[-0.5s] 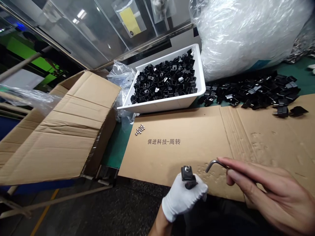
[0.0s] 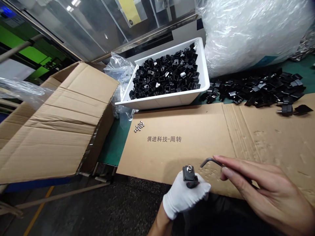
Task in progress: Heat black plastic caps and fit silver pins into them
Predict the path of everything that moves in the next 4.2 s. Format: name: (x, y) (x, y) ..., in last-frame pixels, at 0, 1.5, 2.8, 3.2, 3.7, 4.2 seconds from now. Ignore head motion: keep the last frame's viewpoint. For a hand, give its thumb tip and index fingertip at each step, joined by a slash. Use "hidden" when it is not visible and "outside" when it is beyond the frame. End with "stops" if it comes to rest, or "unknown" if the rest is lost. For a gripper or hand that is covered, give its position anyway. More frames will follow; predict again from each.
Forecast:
black torch lighter: (190, 176) (192, 175) (192, 172) stops
bent metal rod tool: (219, 163) (210, 167) (211, 162) (211, 164) (210, 161) (211, 161)
right hand: (227, 177)/(215, 159) (218, 178)/(201, 165) (215, 171)/(202, 160) (215, 171)/(200, 160) (216, 167)/(199, 157) (215, 168)/(198, 158)

